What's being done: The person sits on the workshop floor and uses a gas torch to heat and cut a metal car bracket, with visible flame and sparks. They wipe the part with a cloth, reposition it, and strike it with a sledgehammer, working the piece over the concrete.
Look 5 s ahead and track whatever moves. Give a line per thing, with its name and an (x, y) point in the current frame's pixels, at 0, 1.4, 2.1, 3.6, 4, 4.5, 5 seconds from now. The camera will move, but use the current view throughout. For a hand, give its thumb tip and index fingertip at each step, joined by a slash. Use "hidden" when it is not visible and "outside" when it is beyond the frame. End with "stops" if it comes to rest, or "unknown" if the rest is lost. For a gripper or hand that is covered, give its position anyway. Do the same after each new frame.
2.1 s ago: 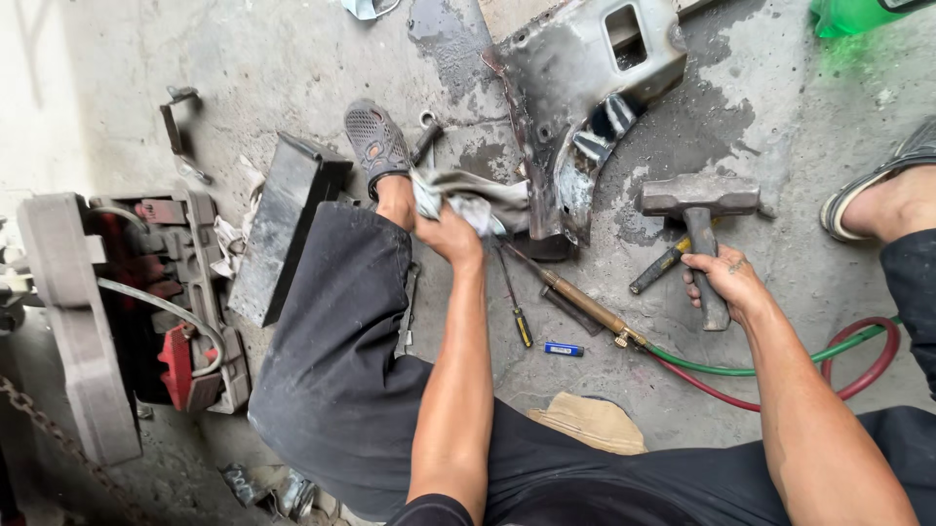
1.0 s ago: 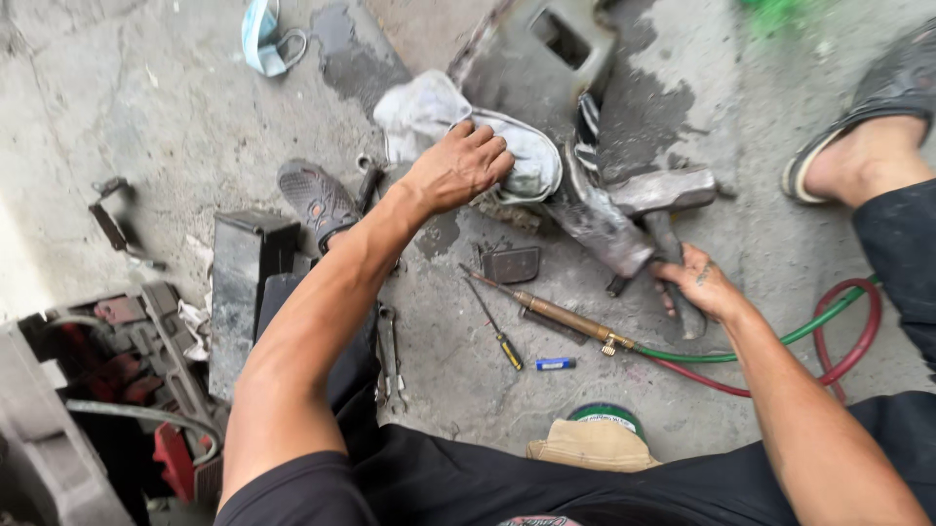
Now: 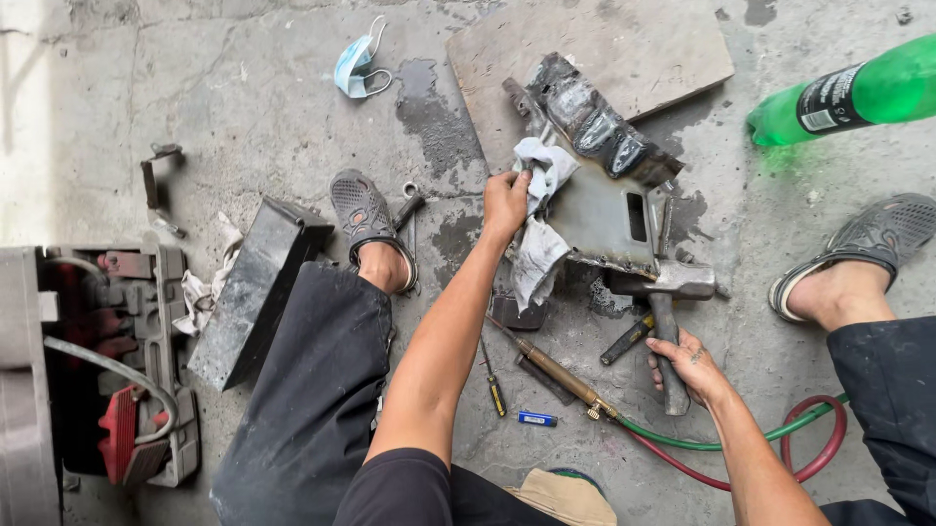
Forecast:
sheet metal car bracket: (597, 183) (593, 175) (590, 186) (587, 183) (595, 202) (589, 202) (604, 177)
pale wiping cloth: (541, 219) (529, 262) (536, 270) (538, 270) (547, 290) stops
short-handled sledgehammer: (661, 297) (647, 218) (525, 119) (575, 101) (607, 87) (572, 118) (529, 158)
left hand: (532, 166)/(529, 174) (555, 250)/(544, 266) (567, 256)/(557, 275) (571, 252)/(558, 267) (574, 277)/(568, 291) (579, 284)/(572, 296) (582, 286)/(571, 294)
right hand: (648, 341)/(653, 339) (636, 294)/(647, 286) (559, 201)/(569, 170) (595, 191)/(612, 173) (595, 203)/(617, 182) (595, 207)/(609, 186) (565, 219)/(576, 201)

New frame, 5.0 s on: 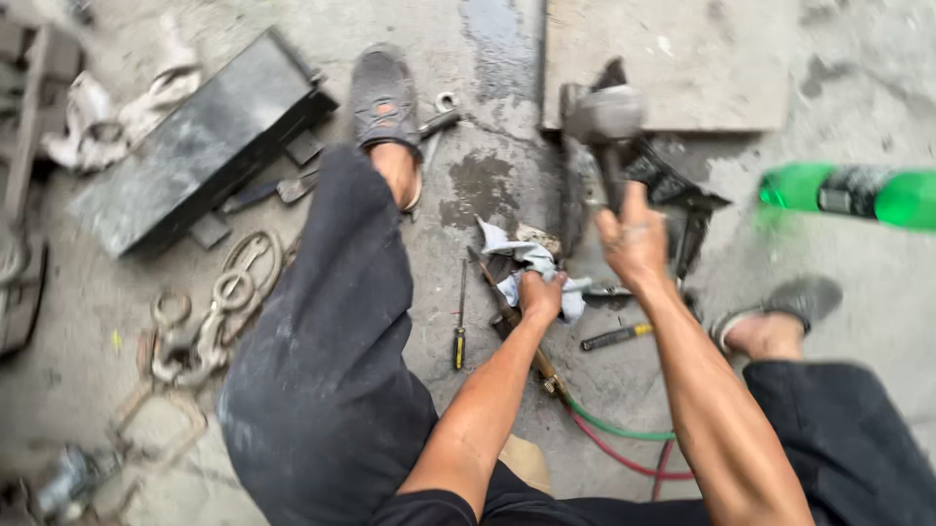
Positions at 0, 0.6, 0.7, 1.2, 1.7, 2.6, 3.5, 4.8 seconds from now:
sheet metal car bracket: (636, 175) (642, 196) (618, 162) (625, 200) (630, 189) (568, 186) (574, 199) (587, 200)
pale wiping cloth: (526, 263) (528, 266) (528, 265) (547, 266) (525, 234) (505, 258) (540, 273) (573, 301)
short-handled sledgehammer: (607, 129) (612, 156) (633, 196) (706, 337) (680, 329) (696, 340) stops
left hand: (567, 268)/(550, 272) (565, 267)/(545, 275) (564, 267)/(548, 270) (583, 269)/(568, 265) (538, 239)/(534, 227) (501, 282)/(510, 272) (569, 317)/(571, 313) (596, 338)/(591, 329)
right hand: (606, 203)/(623, 190) (605, 248)/(622, 237) (615, 279)/(628, 269) (675, 360)/(672, 361) (649, 327)/(660, 310) (607, 295)/(621, 271) (593, 320)/(601, 301) (600, 328)/(606, 301)

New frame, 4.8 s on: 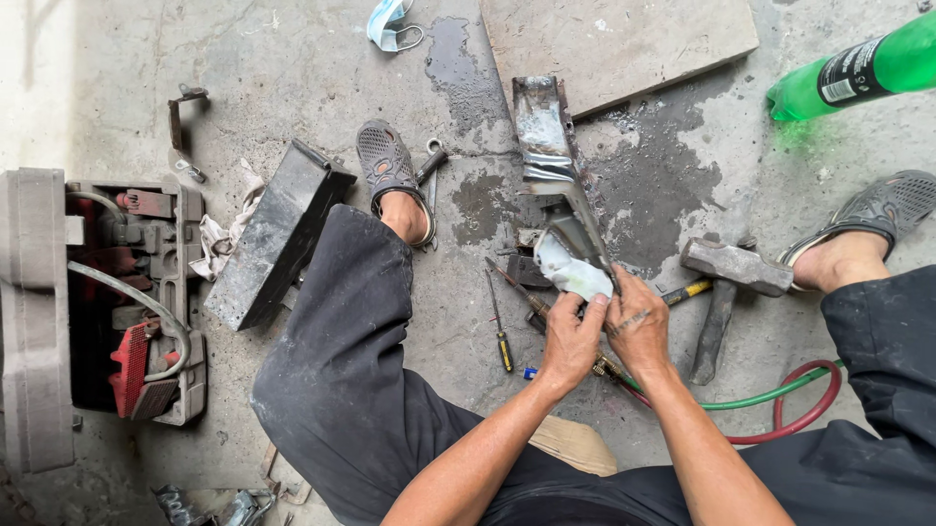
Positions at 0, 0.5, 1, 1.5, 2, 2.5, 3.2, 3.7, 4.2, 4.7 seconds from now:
sheet metal car bracket: (556, 178) (581, 191) (584, 189) (561, 207) (551, 205) (511, 213) (541, 210) (515, 219) (521, 214) (557, 209)
pale wiping cloth: (570, 270) (618, 310) (610, 296) (584, 278) (587, 271) (584, 267) (581, 269) (572, 270) (583, 270) (572, 279)
left hand: (600, 298)/(599, 293) (623, 325)/(621, 334) (618, 306)/(617, 318) (613, 287)/(594, 272) (620, 291)/(609, 270) (607, 283)/(617, 285) (610, 291)/(617, 286) (615, 282)/(604, 275) (627, 298)/(623, 285) (602, 281)/(582, 266)
right hand: (615, 291)/(615, 265) (678, 267)/(678, 246) (667, 278)/(670, 254) (626, 288)/(637, 269) (632, 283)/(644, 267) (634, 283)/(641, 264) (634, 285)/(643, 261) (623, 290)/(631, 258) (644, 285)/(648, 255) (627, 296)/(624, 254)

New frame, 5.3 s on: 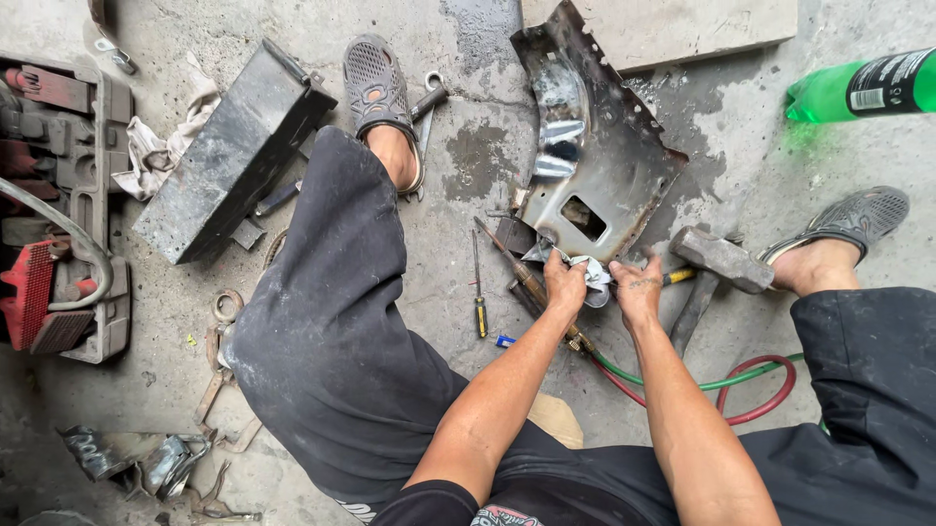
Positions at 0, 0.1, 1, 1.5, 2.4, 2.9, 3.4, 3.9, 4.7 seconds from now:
sheet metal car bracket: (603, 146) (600, 138) (594, 140) (622, 157) stops
pale wiping cloth: (585, 272) (581, 266) (595, 283) (609, 297) (574, 305) stops
brass gas torch with hoses: (532, 288) (532, 288) (532, 288) (532, 288) (538, 312) (617, 320) (683, 300) (688, 327) (671, 355)
blue lighter: (506, 342) (506, 342) (506, 342) (506, 342) (497, 341) (539, 351) (618, 358) (551, 280) (513, 186)
left hand: (589, 255)/(581, 240) (586, 252)/(578, 238) (590, 257)/(582, 256) (596, 306)/(604, 285) (534, 344)/(532, 343) (555, 307)/(555, 296) (629, 326)/(626, 328) (542, 215)/(549, 209) (478, 125)/(510, 127)
right hand: (612, 262)/(634, 245) (607, 259)/(617, 249) (619, 255)/(624, 246) (623, 330)/(628, 324) (552, 339)/(579, 316) (611, 353)/(601, 336) (636, 354)/(665, 290) (659, 393)/(671, 318) (670, 417)/(667, 342)

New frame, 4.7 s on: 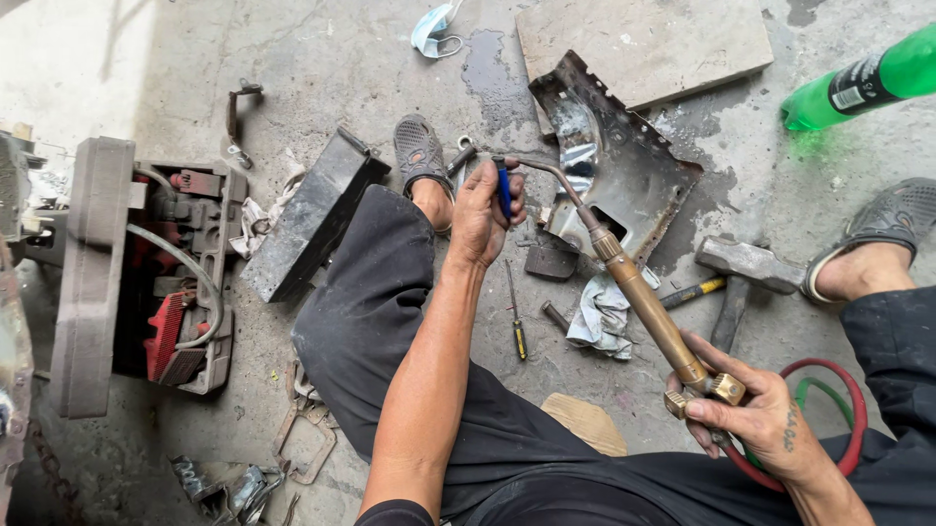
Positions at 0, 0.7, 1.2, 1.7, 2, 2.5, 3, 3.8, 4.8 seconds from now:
brass gas torch with hoses: (646, 307) (674, 285) (691, 300) (665, 249) (620, 240) (333, 257) (322, 257) (677, 246) (632, 247)
blue lighter: (505, 190) (604, 247) (653, 238) (621, 245) (569, 265) (304, 303) (295, 305) (472, 305) (625, 322)
left hand: (487, 161)/(515, 162) (636, 254)/(634, 255) (681, 252)/(683, 252) (658, 244)/(661, 258) (611, 255)/(620, 266) (331, 287)/(349, 300) (317, 298)/(307, 283) (519, 320)/(534, 309) (658, 302)/(676, 319)
right hand: (695, 406)/(686, 336) (693, 375)/(702, 314) (664, 308)/(673, 261) (671, 307)/(675, 264) (669, 321)/(664, 273) (376, 292)/(358, 267) (353, 316)/(345, 263) (696, 344)/(713, 280) (637, 304)/(655, 262)

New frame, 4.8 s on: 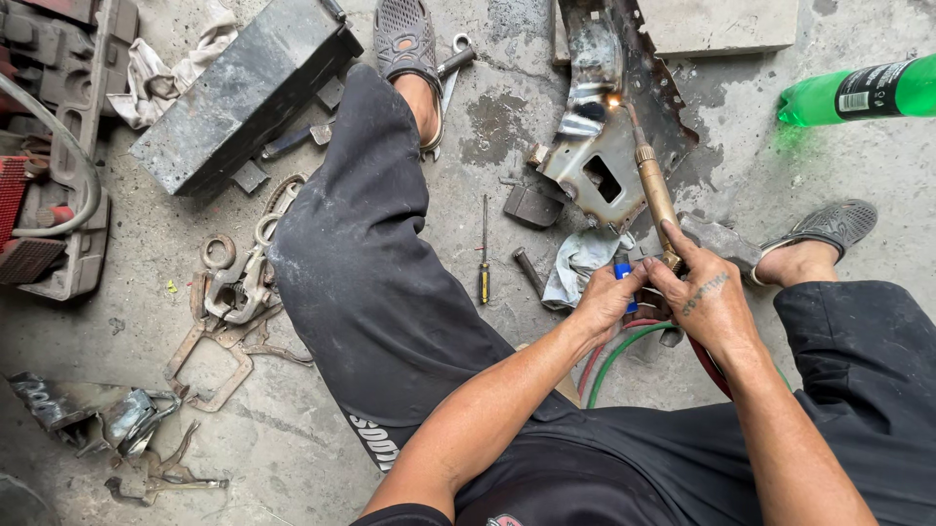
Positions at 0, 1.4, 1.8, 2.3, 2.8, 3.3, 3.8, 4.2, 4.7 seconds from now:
brass gas torch with hoses: (658, 202) (630, 189) (639, 188) (635, 187) (628, 186) (630, 185) (631, 187) (627, 186) (624, 186)
blue lighter: (624, 278) (604, 261) (611, 264) (607, 260) (600, 257) stops
left hand: (647, 262)/(658, 280) (623, 243)/(636, 254) (630, 249)/(640, 263) (626, 247)/(638, 258) (619, 244)/(633, 256) (620, 246)/(635, 255) (620, 247)/(633, 258) (616, 245)/(629, 255) (612, 245)/(623, 254)
right hand: (647, 262)/(669, 221) (624, 247)/(639, 207) (629, 254)/(650, 214) (625, 252)/(644, 214) (621, 249)/(636, 212) (618, 251)/(639, 212) (619, 252)/(638, 214) (613, 249)/(633, 210) (615, 252)/(632, 209)

